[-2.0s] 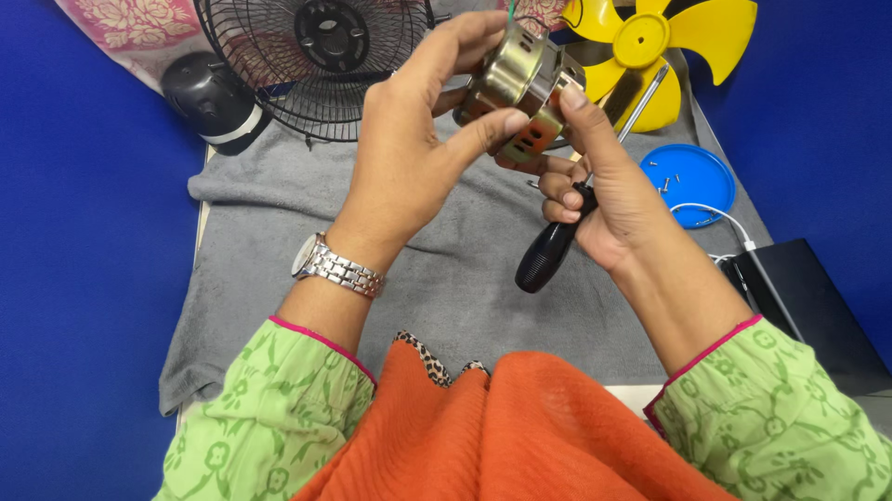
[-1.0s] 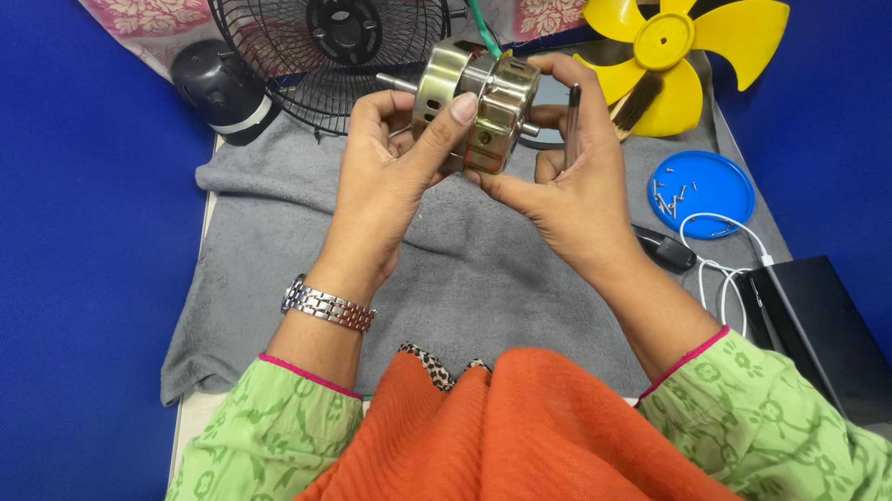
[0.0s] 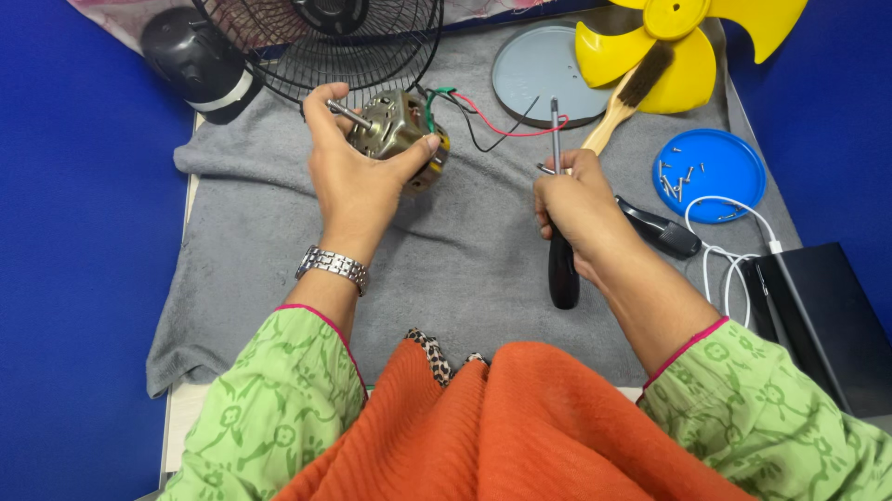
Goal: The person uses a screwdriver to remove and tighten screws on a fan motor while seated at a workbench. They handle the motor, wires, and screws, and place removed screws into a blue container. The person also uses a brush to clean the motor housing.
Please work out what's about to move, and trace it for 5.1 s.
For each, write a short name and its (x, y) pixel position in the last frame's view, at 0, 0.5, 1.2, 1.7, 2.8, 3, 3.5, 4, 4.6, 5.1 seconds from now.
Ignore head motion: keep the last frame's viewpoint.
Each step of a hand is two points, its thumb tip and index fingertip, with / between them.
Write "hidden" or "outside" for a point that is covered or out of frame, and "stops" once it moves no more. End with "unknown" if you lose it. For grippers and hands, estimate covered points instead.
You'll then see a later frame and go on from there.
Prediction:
metal fan motor with wires: (400, 136) (403, 164) (404, 173) (405, 173) (412, 180) (413, 187) (415, 198) (402, 173) (383, 175) (379, 177)
black-handled screwdriver: (559, 209) (527, 201) (502, 272) (497, 269) (494, 259) (497, 260) (499, 252) (484, 238) (453, 233) (457, 232)
left hand: (433, 139)/(344, 88) (438, 178)/(376, 139) (430, 193)/(375, 137) (434, 201)/(379, 142) (441, 221)/(390, 156) (428, 199)/(390, 151) (431, 204)/(399, 165) (420, 191)/(379, 136) (400, 196)/(378, 130) (391, 193)/(378, 121)
right hand: (540, 195)/(547, 166) (511, 211)/(517, 150) (479, 245)/(470, 212) (484, 240)/(464, 214) (471, 234)/(458, 217) (474, 233)/(464, 220) (470, 231)/(462, 223) (457, 214)/(450, 192) (449, 212)/(426, 206) (452, 211)/(434, 192)

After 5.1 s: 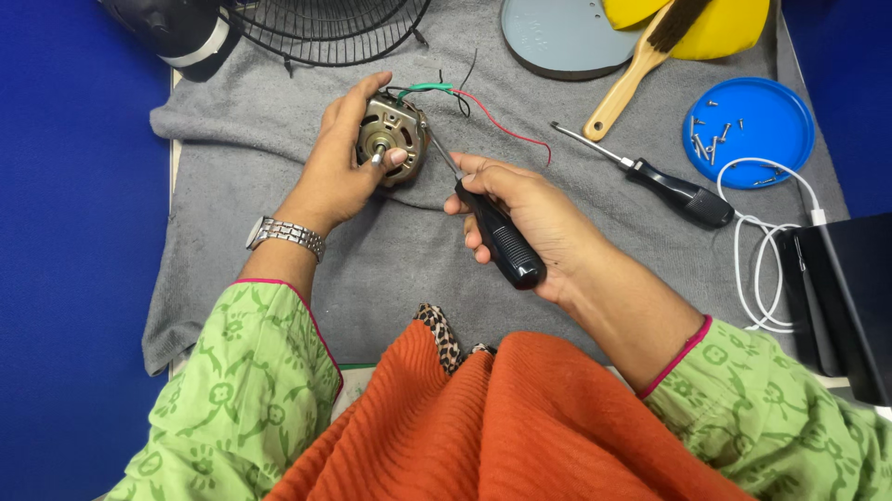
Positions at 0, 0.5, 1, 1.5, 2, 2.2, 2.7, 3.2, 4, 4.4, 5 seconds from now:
black-handled screwdriver: (478, 203) (473, 206) (474, 205) (473, 206) (474, 205) (473, 206) (474, 212) (470, 214) (470, 209) (463, 182) (465, 177)
left hand: (405, 159)/(388, 76) (407, 160)/(393, 83) (408, 161)/(393, 84) (408, 162)/(393, 84) (409, 162)/(392, 86) (410, 162)/(393, 85) (409, 160)/(393, 83) (410, 161)/(393, 83) (409, 159)/(393, 87) (413, 165)/(395, 82) (412, 168)/(368, 67)
right hand: (473, 180)/(452, 157) (464, 181)/(446, 157) (464, 181)/(451, 154) (460, 184)/(445, 158) (463, 180)/(448, 155) (462, 181)/(447, 156) (462, 188)/(447, 159) (457, 191)/(447, 157) (454, 184)/(446, 158) (451, 135)/(442, 149) (458, 133)/(434, 150)

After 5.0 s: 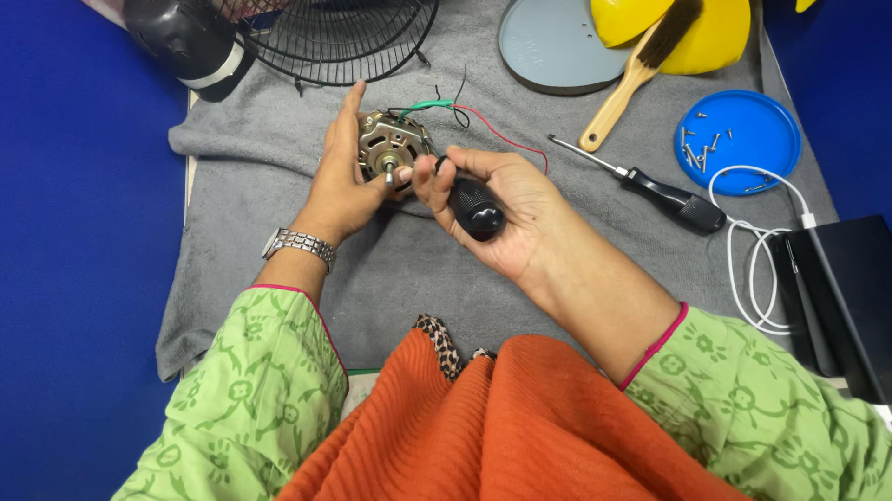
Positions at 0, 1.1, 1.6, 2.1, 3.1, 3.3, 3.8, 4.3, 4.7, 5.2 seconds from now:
black-handled screwdriver: (459, 188) (470, 177) (480, 207) (448, 213) (458, 220) (441, 223) (456, 223) (456, 230) (435, 240) (443, 230)
left hand: (409, 181)/(366, 86) (415, 179)/(382, 113) (412, 187)/(387, 113) (407, 191)/(384, 115) (404, 192)/(390, 118) stops
right hand: (450, 147)/(429, 163) (445, 153)/(438, 154) (450, 217)/(445, 169) (454, 186)/(432, 195) (453, 194)/(435, 201) (434, 193)/(427, 209) (433, 193)/(428, 188) (448, 201)/(441, 216) (418, 210)/(420, 225) (417, 201)/(412, 206)

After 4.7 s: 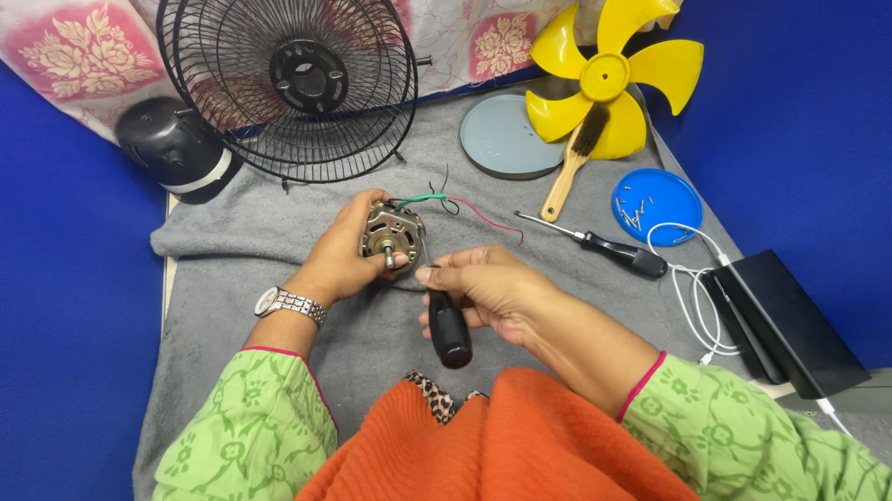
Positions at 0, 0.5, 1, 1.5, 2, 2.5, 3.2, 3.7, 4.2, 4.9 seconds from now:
black-handled screwdriver: (439, 295) (443, 288) (450, 286) (453, 291) (462, 287) (449, 293) (442, 304) (464, 288) (445, 293) (450, 303)
left hand: (404, 262)/(387, 200) (402, 262)/(387, 197) (403, 263)/(386, 196) (403, 261)/(385, 197) (401, 263)/(385, 196) (402, 262)/(385, 197) (399, 264)/(385, 199) (402, 263)/(382, 196) (404, 266)/(387, 201) (416, 284)/(416, 208)
right hand: (424, 270)/(424, 284) (420, 264)/(413, 270) (444, 264)/(432, 277) (422, 279)/(426, 280) (440, 287)/(444, 289) (424, 283)/(428, 271) (431, 284)/(425, 299) (451, 295)/(450, 272) (434, 274)/(428, 282) (428, 304)/(442, 288)

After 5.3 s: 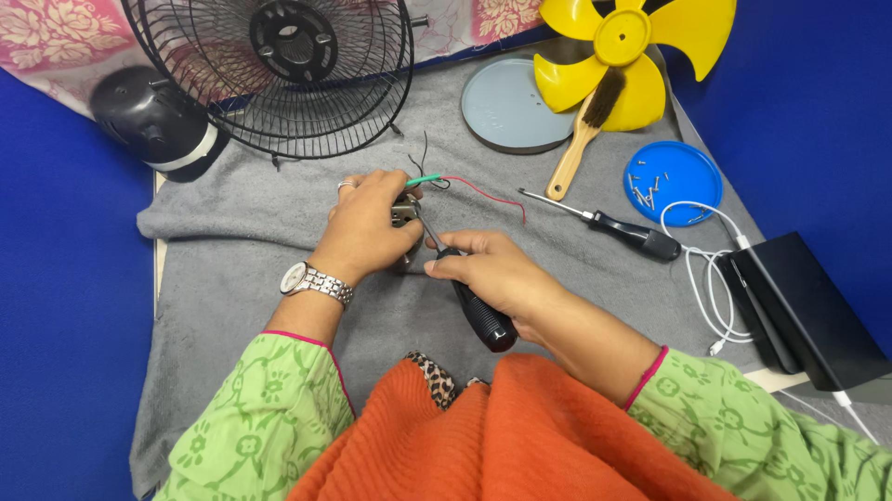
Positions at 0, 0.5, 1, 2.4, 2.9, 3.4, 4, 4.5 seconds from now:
metal fan motor with wires: (400, 227) (400, 229) (394, 234) (394, 236) (391, 235) (392, 237) (392, 239) (385, 246)
black-handled screwdriver: (460, 274) (462, 265) (463, 264) (475, 263) (495, 235) (465, 263) (469, 250) (449, 223)
left hand: (415, 228)/(412, 197) (414, 222)/(416, 196) (407, 218)/(418, 202) (409, 220)/(416, 199) (405, 219)/(412, 198) (406, 221)/(413, 200) (407, 234)/(418, 182) (410, 246)/(398, 165)
right hand: (427, 265)/(424, 247) (452, 245)/(433, 252) (460, 276)/(458, 247) (470, 273)/(453, 234) (487, 241)/(467, 217) (460, 264)/(448, 248) (459, 267)/(462, 253) (427, 228)/(424, 208)

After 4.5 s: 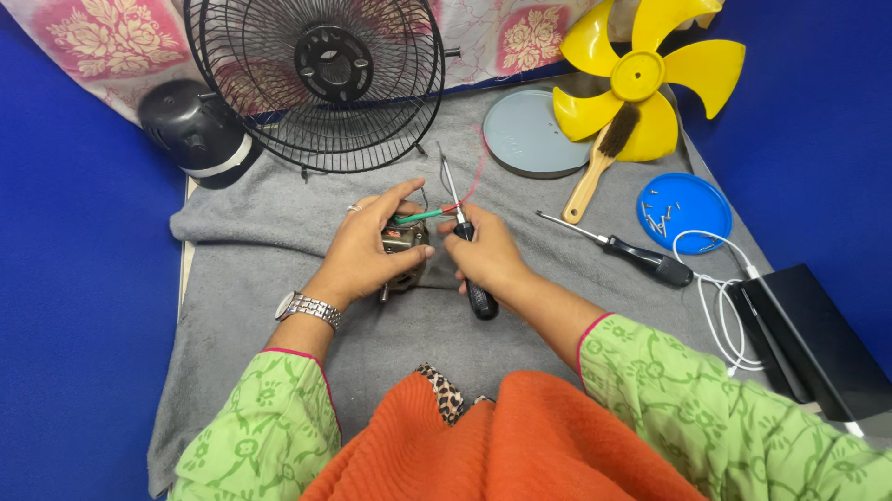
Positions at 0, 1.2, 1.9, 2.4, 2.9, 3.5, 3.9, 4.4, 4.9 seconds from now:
metal fan motor with wires: (404, 255) (429, 237) (427, 240) (425, 237) (421, 237) (417, 243) (418, 250) stops
black-handled screwdriver: (466, 237) (492, 245) (523, 259) (476, 243) (474, 240) (463, 234) (457, 231) (463, 263) (457, 238)
left hand: (428, 256)/(421, 179) (438, 237)/(397, 193) (416, 227)/(415, 208) (411, 230)/(402, 215) (414, 230)/(408, 219) (409, 231)/(401, 222) (407, 234)/(400, 226) stops
right hand: (444, 240)/(442, 221) (456, 236)/(466, 242) (509, 234)/(507, 234) (452, 244)/(442, 235) (453, 238)/(451, 223) (438, 236)/(436, 220) (443, 237)/(440, 217) (458, 267)/(433, 229) (441, 240)/(436, 224)

